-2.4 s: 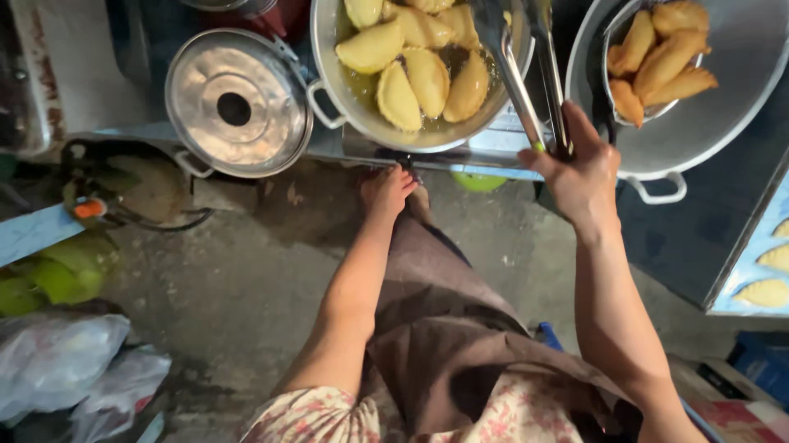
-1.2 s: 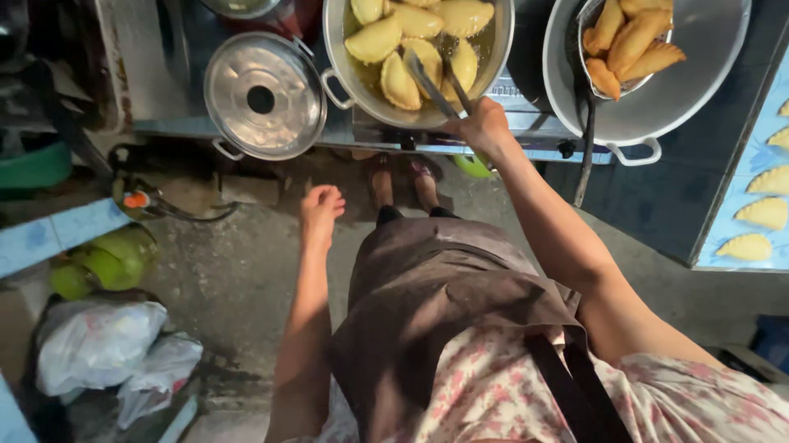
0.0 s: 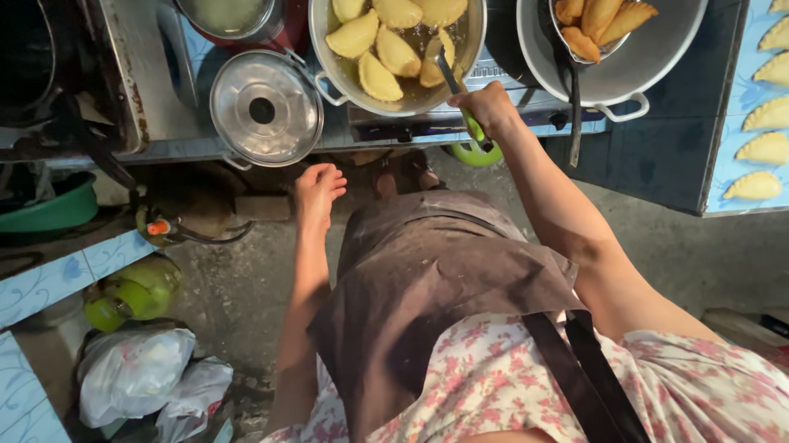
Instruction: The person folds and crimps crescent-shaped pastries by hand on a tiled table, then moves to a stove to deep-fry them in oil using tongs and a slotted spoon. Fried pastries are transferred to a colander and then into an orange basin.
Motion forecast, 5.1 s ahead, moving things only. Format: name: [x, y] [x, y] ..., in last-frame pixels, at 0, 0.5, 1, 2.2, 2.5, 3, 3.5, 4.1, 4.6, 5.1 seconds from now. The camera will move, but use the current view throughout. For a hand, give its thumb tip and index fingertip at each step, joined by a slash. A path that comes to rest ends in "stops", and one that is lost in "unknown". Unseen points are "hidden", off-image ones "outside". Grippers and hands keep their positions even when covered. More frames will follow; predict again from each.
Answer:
metal tongs with green grips: [461, 98] [423, 92] [409, 101] [357, 63] [364, 71] [418, 53] [361, 39] [452, 104] [447, 59] [430, 99]
pale crescent pastry: [353, 34] [353, 34] [353, 34] [342, 21] [345, 31] [345, 31] [353, 27] [366, 52] stops
pale crescent pastry: [378, 79] [378, 79] [373, 75] [382, 73] [385, 73] [403, 79] stops
pale crescent pastry: [436, 59] [428, 37] [428, 37] [428, 37] [428, 37] [428, 37] [428, 37] [428, 37] [446, 18] [440, 20]
left hand: [332, 167]/[335, 166] [334, 163]/[337, 162] [330, 167]/[333, 167] [322, 178]/[326, 177] [321, 187]/[324, 186] [333, 167]/[336, 168] [318, 186]/[321, 184] [329, 162]/[332, 162] [338, 167]/[340, 168] [334, 172]/[338, 172]
right hand: [452, 102]/[469, 111] [420, 119]/[429, 107] [441, 128]/[438, 97] [356, 86]/[374, 82] [373, 96]/[386, 89] [419, 86]/[434, 80] [360, 68]/[363, 64] [443, 122]/[455, 125] [445, 92]/[462, 86] [428, 118]/[448, 115]

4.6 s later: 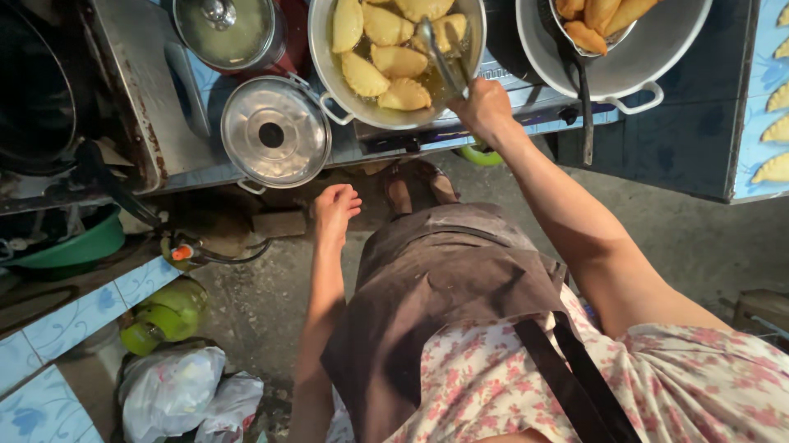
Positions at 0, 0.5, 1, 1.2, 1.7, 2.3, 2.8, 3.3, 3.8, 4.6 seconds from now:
metal tongs with green grips: [449, 71] [435, 112] [450, 44] [454, 35] [429, 93] [455, 40] [455, 129] [425, 102] [414, 117] [424, 78]
pale crescent pastry: [403, 96] [403, 96] [403, 96] [403, 96] [403, 96] [403, 96] [417, 91] [412, 82] [421, 77] [421, 77]
pale crescent pastry: [398, 60] [404, 61] [410, 61] [410, 61] [428, 55] [445, 43] stops
pale crescent pastry: [444, 33] [439, 33] [431, 27] [433, 22] [435, 4] stops
right hand: [449, 104]/[466, 96] [435, 131]/[454, 126] [444, 64]/[460, 56] [444, 60]/[463, 52] [425, 117]/[437, 101] [449, 60]/[472, 60] [454, 137]/[466, 154] [423, 132]/[445, 120] [420, 147]/[433, 135] [437, 135]/[462, 83]

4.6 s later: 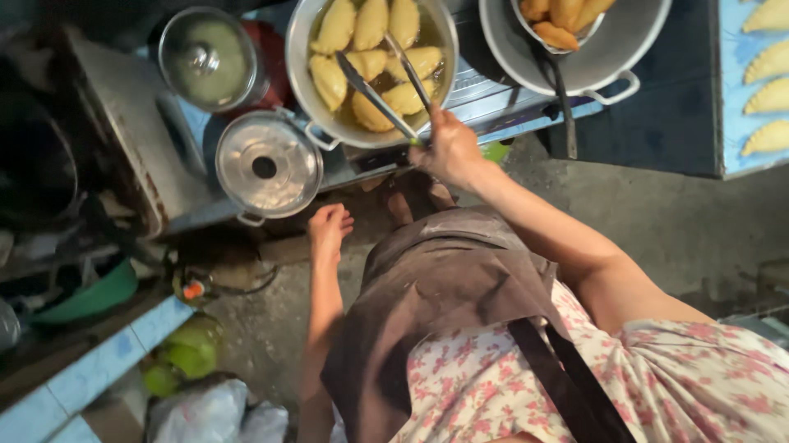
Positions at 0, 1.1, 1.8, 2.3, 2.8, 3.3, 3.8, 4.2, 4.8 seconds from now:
metal tongs with green grips: [397, 98] [454, 32] [460, 52] [639, 35] [715, 72] [741, 40] [769, 14] [777, 25] [785, 33]
slotted spoon with black handle: [554, 48] [554, 48] [554, 48] [553, 30] [550, 32] outside [585, 11] [595, 11] [588, 12]
golden fried pastry: [566, 11] [566, 11] [566, 11] [566, 11] outside outside outside outside outside
golden fried pastry: [594, 10] [594, 10] [594, 10] [594, 10] outside outside outside outside outside
golden fried pastry: [556, 36] [556, 36] [556, 36] [556, 36] [547, 27] outside outside stops
left hand: [340, 205]/[343, 204] [479, 158]/[477, 160] [503, 146]/[498, 145] [577, 96]/[578, 99] [543, 121]/[535, 128] [553, 113]/[543, 124] [556, 122]/[545, 130] [561, 123]/[551, 133] [556, 124]/[544, 135]
right hand: [417, 150]/[435, 98] [478, 106]/[514, 14] [475, 100]/[495, 50] [638, 89]/[623, 65] [692, 120]/[691, 100] [714, 72]/[702, 59] [735, 56]/[728, 41] [742, 57]/[736, 57] [753, 66]/[744, 61]

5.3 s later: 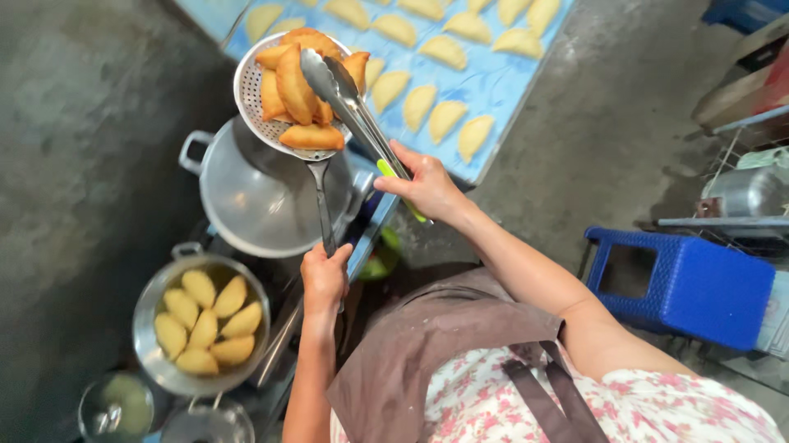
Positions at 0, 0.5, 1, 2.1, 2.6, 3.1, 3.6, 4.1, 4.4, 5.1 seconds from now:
metal tongs with green grips: [362, 129] outside outside outside outside outside outside outside outside outside
slotted spoon with black handle: [313, 150] outside outside outside outside outside outside outside outside outside
golden fried pastry: [293, 84] outside outside outside outside outside outside stops
golden fried pastry: [354, 71] outside outside outside outside outside outside outside outside outside
golden fried pastry: [312, 138] outside outside outside outside outside outside outside outside outside
left hand: [348, 244]/[343, 257] [568, 56]/[559, 72] outside outside outside outside outside outside outside outside
right hand: [379, 185]/[385, 142] [644, 3]/outside outside outside outside outside outside outside outside outside

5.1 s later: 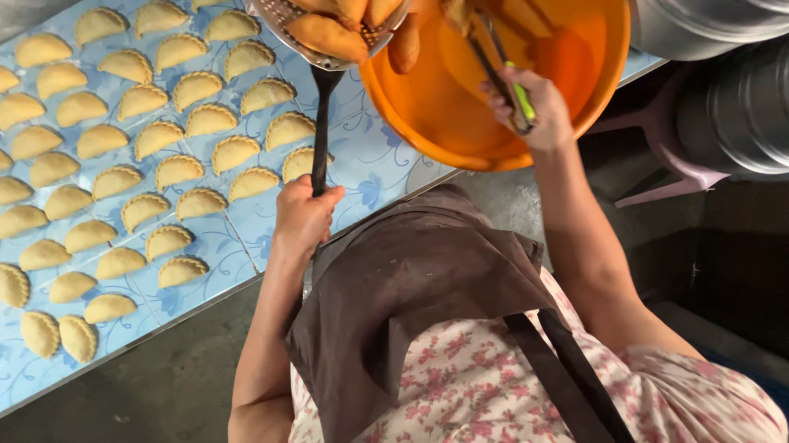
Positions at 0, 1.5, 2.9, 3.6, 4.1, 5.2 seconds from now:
metal tongs with green grips: [493, 64] [450, 60] [393, 44] [421, 32] [499, 44] [450, 54]
slotted spoon with black handle: [329, 60] [336, 47] [371, 53] [404, 70] [377, 64] [328, 38]
golden fried pastry: [457, 15] [438, 33] hidden hidden hidden [406, 32]
golden fried pastry: hidden hidden outside [453, 15] [417, 4] outside
golden fried pastry: [383, 10] outside outside [488, 30] [457, 12] outside
golden fried pastry: [328, 38] [336, 23] [372, 32] [405, 50] [382, 43] [327, 13]
golden fried pastry: hidden hidden outside [401, 8] outside outside
left hand: [342, 189]/[331, 198] [335, 181]/[323, 187] [361, 177]/[352, 182] [376, 187]/[361, 189] [359, 182]/[349, 185] [332, 172]/[318, 180]
right hand: [513, 68]/[501, 74] [463, 95]/[472, 79] [396, 63]/[399, 83] [413, 60]/[415, 62] [483, 69]/[487, 50] [458, 95]/[464, 91]

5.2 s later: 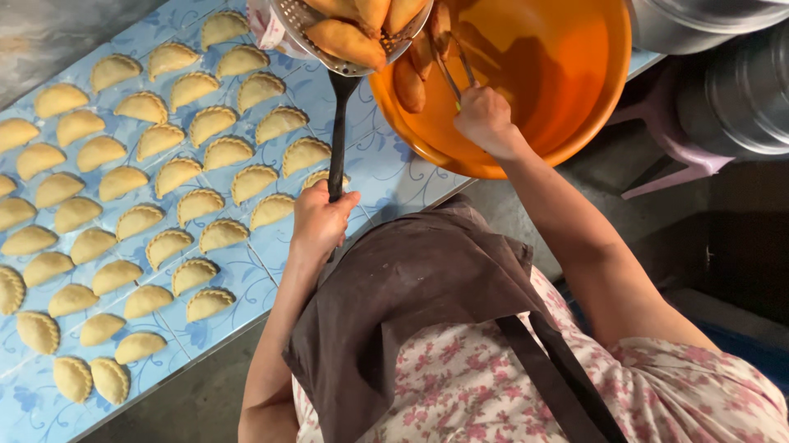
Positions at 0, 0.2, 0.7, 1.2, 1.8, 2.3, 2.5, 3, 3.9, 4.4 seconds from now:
metal tongs with green grips: [456, 68] [488, 82] [465, 69] [451, 53] [513, 56] [466, 56] [471, 59] [498, 56] [494, 91] [516, 72]
slotted spoon with black handle: [346, 66] [365, 60] [391, 66] [391, 70] [348, 59] [321, 62] [328, 56] [372, 56] [368, 64] [373, 57]
golden fried pastry: [372, 10] [393, 3] [422, 9] [436, 5] [506, 12] [461, 17] [463, 20] [460, 29] stops
golden fried pastry: [406, 12] [430, 4] [457, 12] [468, 4] [396, 7] [365, 2] [371, 7] [428, 3] [425, 13] [425, 1]
golden fried pastry: [345, 43] [365, 38] [394, 47] [393, 52] [348, 38] [319, 40] [324, 32] [373, 34] [367, 43] [373, 36]
golden fried pastry: [333, 6] outside [379, 5] [382, 13] [338, 3] [303, 3] [322, 7] [369, 2] [357, 6] outside
left hand: [358, 194]/[346, 204] [367, 186]/[358, 193] [391, 184]/[380, 192] [394, 188]/[383, 194] [366, 180]/[359, 190] [351, 186]/[343, 197] [354, 181]/[347, 193] [381, 181]/[373, 191] stops
right hand: [467, 107]/[472, 102] [479, 114]/[497, 108] [461, 131]/[501, 76] [466, 116]/[479, 76] [503, 84]/[511, 85] [462, 93]/[480, 73] [468, 90]/[484, 79] [492, 106]/[522, 68] [495, 151]/[513, 111] [514, 116]/[511, 103]

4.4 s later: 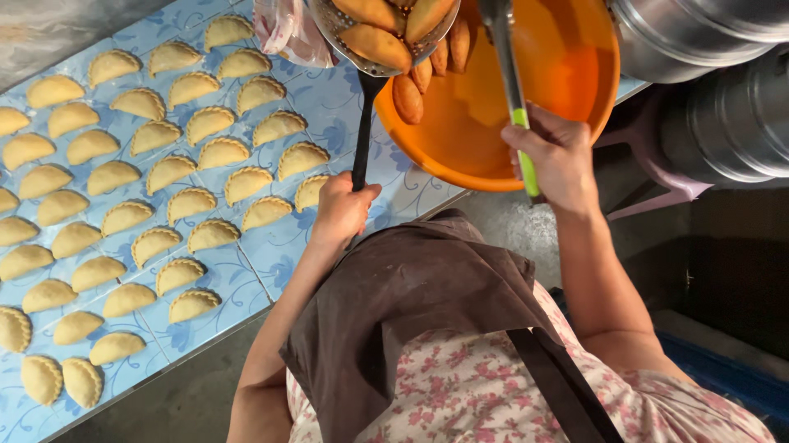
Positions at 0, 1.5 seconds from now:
metal tongs with green grips: [512, 89] [516, 106]
slotted spoon with black handle: [375, 66] [350, 67]
golden fried pastry: [428, 17] [508, 64]
golden fried pastry: [376, 47] [350, 47]
golden fried pastry: [367, 11] [346, 18]
left hand: [378, 187]/[370, 197] [362, 190]/[351, 199]
right hand: [508, 130]/[506, 118] [513, 118]/[522, 118]

